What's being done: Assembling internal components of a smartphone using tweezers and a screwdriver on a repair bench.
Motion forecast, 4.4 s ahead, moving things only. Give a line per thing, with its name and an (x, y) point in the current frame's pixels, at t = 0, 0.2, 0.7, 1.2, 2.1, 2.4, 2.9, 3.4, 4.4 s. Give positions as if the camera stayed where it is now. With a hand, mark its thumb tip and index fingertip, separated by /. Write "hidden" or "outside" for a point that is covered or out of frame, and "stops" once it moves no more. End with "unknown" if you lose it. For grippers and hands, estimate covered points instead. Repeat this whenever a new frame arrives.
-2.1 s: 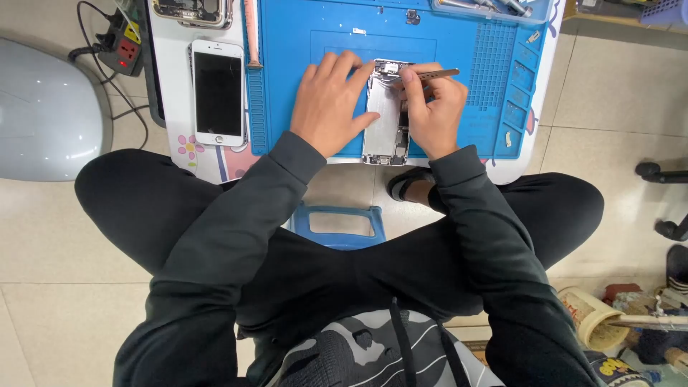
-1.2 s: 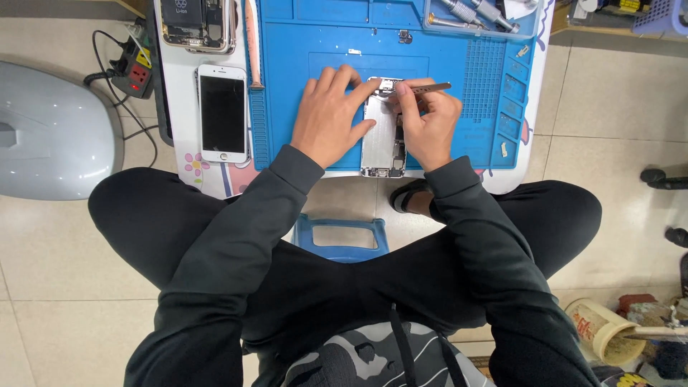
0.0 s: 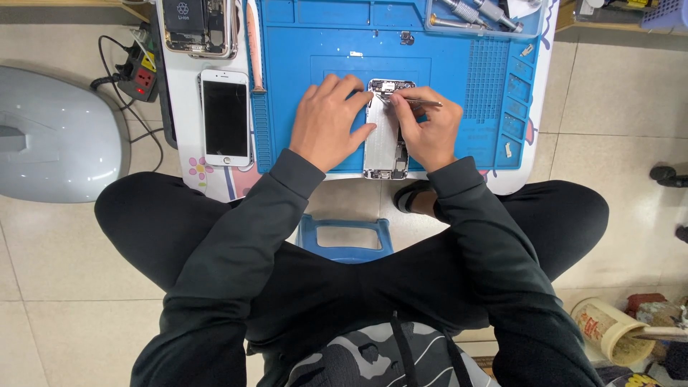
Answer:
metal tweezers: (415, 102) (417, 100) (430, 98) (426, 104) (449, 110) (442, 127) (435, 134) (433, 149) (424, 156)
left hand: (369, 124)/(369, 99) (369, 124)/(370, 98) (373, 100)/(374, 94) (380, 93)/(385, 88) (377, 98)/(382, 87) (369, 98)/(374, 85) (373, 100)/(377, 89) (378, 113)/(377, 102) (377, 114)/(377, 105)
right hand: (399, 94)/(394, 95) (400, 94)/(396, 95) (411, 88)/(405, 92) (403, 92)/(398, 93) (420, 101)/(427, 94) (409, 111)/(410, 111) (406, 114)/(401, 117) (403, 129)/(397, 133) (407, 138)/(394, 143)

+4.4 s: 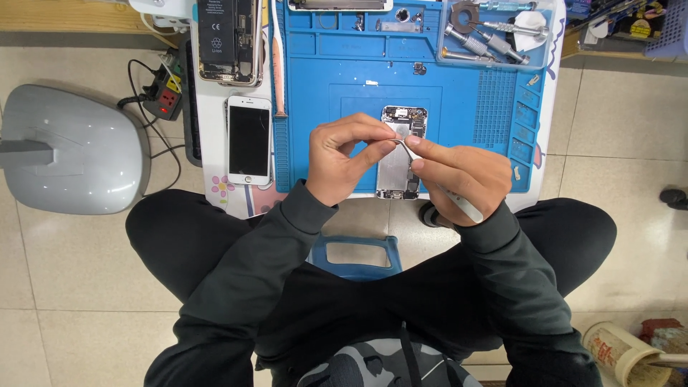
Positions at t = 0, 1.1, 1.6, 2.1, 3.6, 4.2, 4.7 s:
metal tweezers: (439, 183) (420, 110) (384, 74) (378, 77) (444, 101) (439, 104) (439, 100)
left hand: (395, 142)/(395, 135) (379, 136)/(361, 108) (387, 160)/(374, 133) (384, 165)/(373, 135) (394, 150)/(385, 118) stops
right hand: (422, 165)/(410, 170) (391, 103)/(388, 102) (367, 71)/(362, 72) (365, 72)/(361, 71) (427, 101)/(421, 101) (419, 102)/(413, 107) (418, 101)/(413, 108)

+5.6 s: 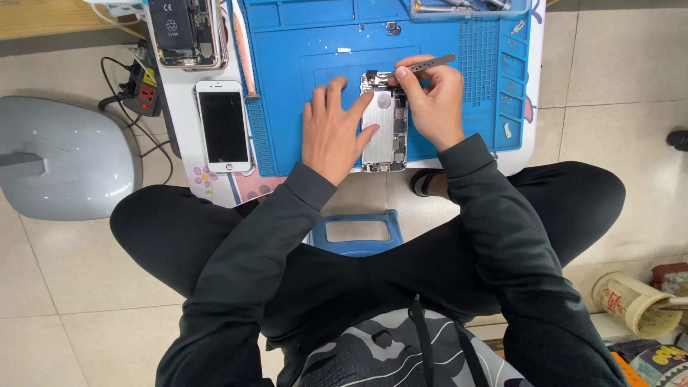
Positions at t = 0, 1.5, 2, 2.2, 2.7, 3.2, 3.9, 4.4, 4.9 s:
metal tweezers: (421, 67) (438, 80) (420, 103) (418, 104) (414, 102) (415, 101) (421, 99) (448, 66) (396, 93)
small black flex-cable component: (374, 78) (385, 81) (386, 77) (386, 77) (385, 76) (386, 74) (386, 72) (349, 71) (338, 94)
left hand: (374, 124)/(368, 93) (378, 77)/(377, 80) (380, 77)/(381, 83) (380, 77)/(381, 82) (382, 77)/(381, 81) (382, 75)/(383, 81) (382, 73)/(381, 80) (344, 77)/(350, 78) (335, 99)/(340, 100)
right hand: (400, 67)/(395, 73) (418, 79)/(411, 82) (403, 95)/(398, 92) (400, 96)/(397, 92) (400, 95)/(396, 93) (401, 94)/(397, 92) (405, 93)/(401, 91) (435, 64)/(416, 71) (361, 95)/(361, 98)

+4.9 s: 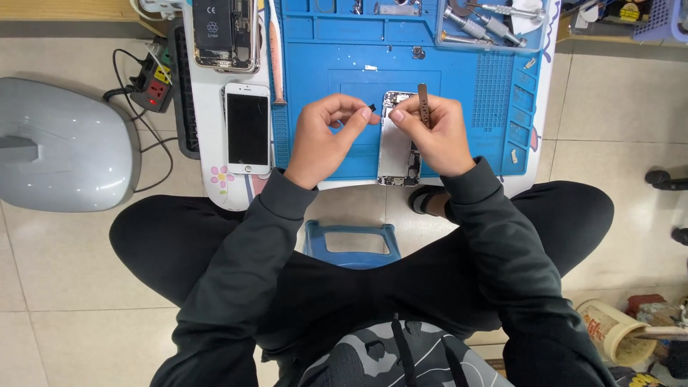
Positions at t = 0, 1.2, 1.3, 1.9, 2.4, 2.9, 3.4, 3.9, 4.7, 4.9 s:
metal tweezers: (425, 112) (380, 121) (382, 116) (375, 81) (355, 45) (356, 46) (351, 46) (351, 44) (355, 44) (381, 19)
small black flex-cable component: (372, 108) (362, 99) (365, 102) (355, 87) (341, 53) stops
left hand: (369, 112)/(373, 113) (358, 103)/(367, 98) (360, 101)/(370, 96) (354, 90)/(360, 80) (336, 94)/(326, 75) stops
right hand: (391, 110)/(389, 113) (373, 109)/(362, 100) (379, 107)/(367, 103) (365, 81)/(363, 86) (352, 47)/(351, 43) (360, 49)/(354, 47) (349, 44)/(352, 41) (352, 38)/(354, 34) (353, 44)/(357, 38) (372, 30)/(373, 15)

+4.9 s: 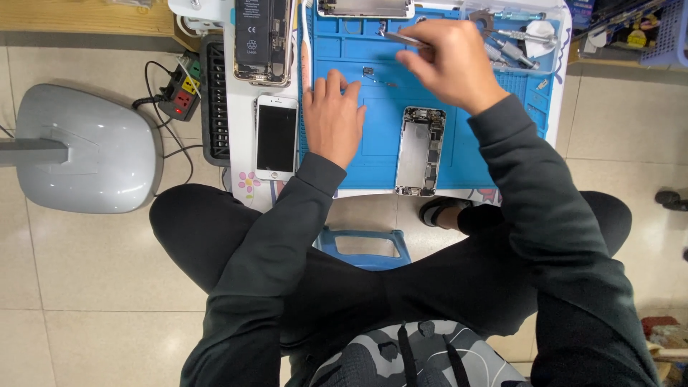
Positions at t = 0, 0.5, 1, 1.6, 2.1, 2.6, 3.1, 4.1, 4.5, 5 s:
metal tweezers: (409, 41) (509, 129) (488, 138) (475, 137) stops
open silver phone chassis: (420, 152) (420, 152) (420, 152) (420, 152) (420, 152) (420, 152) (420, 152) (387, 158) (385, 161) (396, 146)
silver precision screwdriver: (514, 52) (514, 52) (514, 52) (514, 52) (514, 52) (514, 52) (519, 45) (481, 117) (496, 92) (528, 69)
left hand: (363, 109)/(355, 89) (387, 131)/(383, 111) (423, 153)/(417, 119) (422, 141)/(417, 117) (422, 142)/(417, 114) (419, 142)/(419, 114) (419, 142)/(417, 115) (386, 159)/(387, 145) (383, 145)/(396, 128) (384, 131)/(387, 118)
right hand: (399, 51)/(401, 37) (492, 122)/(492, 123) (489, 139)/(482, 134) (491, 115)/(480, 108) unknown

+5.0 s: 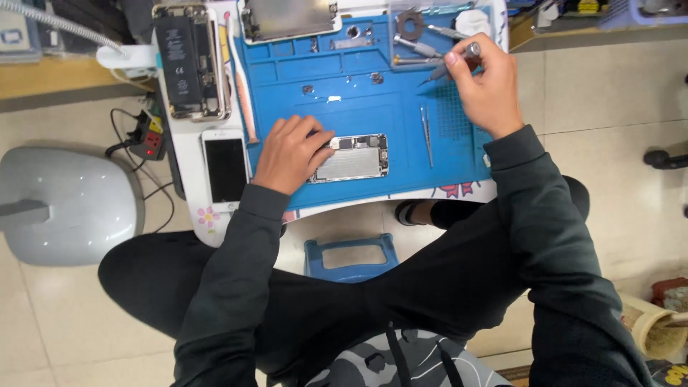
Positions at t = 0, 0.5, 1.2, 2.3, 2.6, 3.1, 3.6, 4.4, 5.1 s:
metal tweezers: (427, 135) (427, 135) (427, 135) (377, 129) (373, 132) (372, 129) (356, 128) (361, 131) (366, 134)
silver precision screwdriver: (451, 65) (445, 39) (449, 34) stops
left hand: (330, 145)/(330, 133) (341, 141)/(346, 127) (345, 146)/(346, 135) (351, 145)/(348, 133) (350, 144)/(345, 133) (351, 143)/(346, 133) (351, 144)/(346, 134) (352, 146)/(344, 134) (348, 150)/(341, 137)
right hand: (449, 53)/(451, 59) (450, 44)/(455, 35) (425, 110)/(436, 108) (369, 126)/(365, 125) (367, 129)/(364, 129) (365, 129)/(362, 129) (361, 124)/(361, 126) (361, 133)/(362, 133) (351, 136)/(355, 129)

